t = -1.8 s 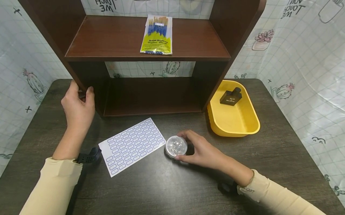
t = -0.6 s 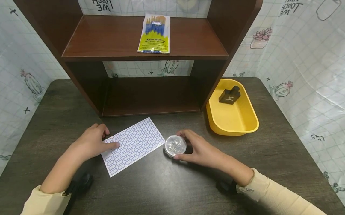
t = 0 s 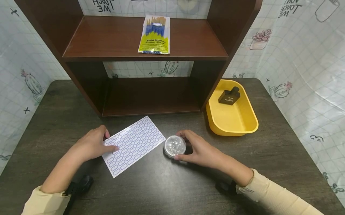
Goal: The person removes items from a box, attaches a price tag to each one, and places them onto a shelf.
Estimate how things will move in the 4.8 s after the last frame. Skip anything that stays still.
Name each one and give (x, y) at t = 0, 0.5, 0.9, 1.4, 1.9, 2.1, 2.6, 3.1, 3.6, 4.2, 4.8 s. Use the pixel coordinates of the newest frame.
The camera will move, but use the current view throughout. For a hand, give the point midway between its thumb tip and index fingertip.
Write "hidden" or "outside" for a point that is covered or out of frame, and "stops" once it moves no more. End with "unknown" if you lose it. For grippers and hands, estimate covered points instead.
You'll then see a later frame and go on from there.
white sheet of blue-bordered price labels: (133, 146) (133, 137) (149, 124) (169, 115) (182, 105) (182, 106) (178, 111) (176, 113) stops
small blue-bordered price sticker: (111, 161) (109, 148) (124, 138) (144, 128) (155, 112) (156, 112) (159, 114) (166, 118) (170, 120) (170, 119) (170, 122)
left hand: (119, 143) (123, 129) (134, 118) (154, 110) (161, 115) (165, 114) (168, 117) (174, 121) (178, 125) (180, 123) (175, 116)
right hand: (181, 146) (181, 147) (185, 135) (202, 117) (212, 111) (212, 111) (217, 105) (188, 122) (181, 121) (182, 122) (179, 125)

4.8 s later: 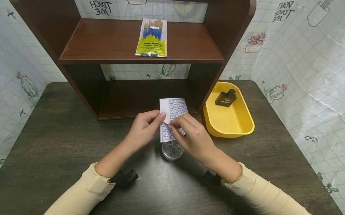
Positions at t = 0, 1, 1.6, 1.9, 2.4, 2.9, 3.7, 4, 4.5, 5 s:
white sheet of blue-bordered price labels: (174, 118) (152, 121) (136, 133) (132, 137) (129, 143) stops
small blue-bordered price sticker: (168, 124) (173, 126) (180, 127) (183, 128) (185, 132) (185, 136) (184, 149) (179, 156) (174, 161) (174, 162)
left hand: (173, 118) (141, 117) (119, 130) (114, 137) (107, 147) (109, 144) (162, 143) (172, 144) (177, 146) (178, 147)
right hand: (176, 127) (184, 130) (191, 131) (195, 132) (196, 135) (197, 139) (195, 152) (190, 158) (185, 164) (185, 164)

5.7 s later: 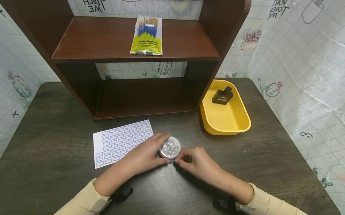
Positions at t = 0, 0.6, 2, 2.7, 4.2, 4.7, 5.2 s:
left hand: (176, 147) (176, 147) (175, 146) (175, 146) (100, 100) (79, 88) (81, 84)
right hand: (182, 162) (181, 163) (177, 146) stops

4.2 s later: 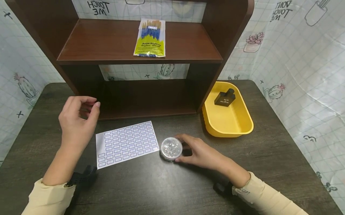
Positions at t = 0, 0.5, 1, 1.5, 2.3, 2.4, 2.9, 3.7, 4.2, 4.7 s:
round clear container of metal pins: (171, 149) (171, 149) (171, 149) (161, 138) (136, 115) (133, 113) (125, 107) stops
small blue-bordered price sticker: hidden hidden hidden hidden (136, 124) (133, 122) (124, 115) stops
left hand: (104, 102) (83, 89) (85, 85) stops
right hand: (180, 150) (180, 150) (180, 149) (172, 140) (146, 115) (143, 114) (134, 107) stops

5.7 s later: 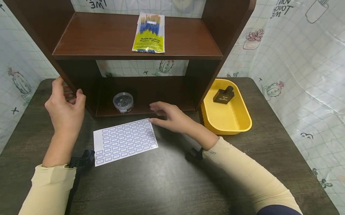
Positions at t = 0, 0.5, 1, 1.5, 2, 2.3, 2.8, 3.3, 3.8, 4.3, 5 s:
right hand: (157, 114) (176, 119) (205, 110) (222, 93) (232, 84) (232, 86) (231, 94) (231, 94) (231, 94) (233, 92) (232, 98)

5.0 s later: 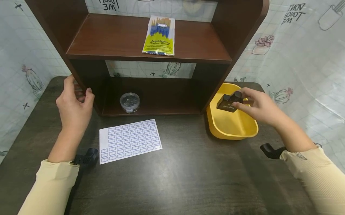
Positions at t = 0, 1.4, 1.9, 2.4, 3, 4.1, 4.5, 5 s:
white sheet of blue-bordered price labels: (130, 141) (130, 141) (130, 141) (130, 141) (130, 141) (131, 140) (134, 137) (144, 126)
black perfume bottle: (229, 102) (182, 142) stops
left hand: (91, 81) (91, 81) (91, 81) (91, 82) (101, 115) (114, 132) (118, 126) (126, 115)
right hand: (239, 103) (190, 141) (189, 142) (188, 143) (189, 142) (189, 143) (188, 143) (196, 127)

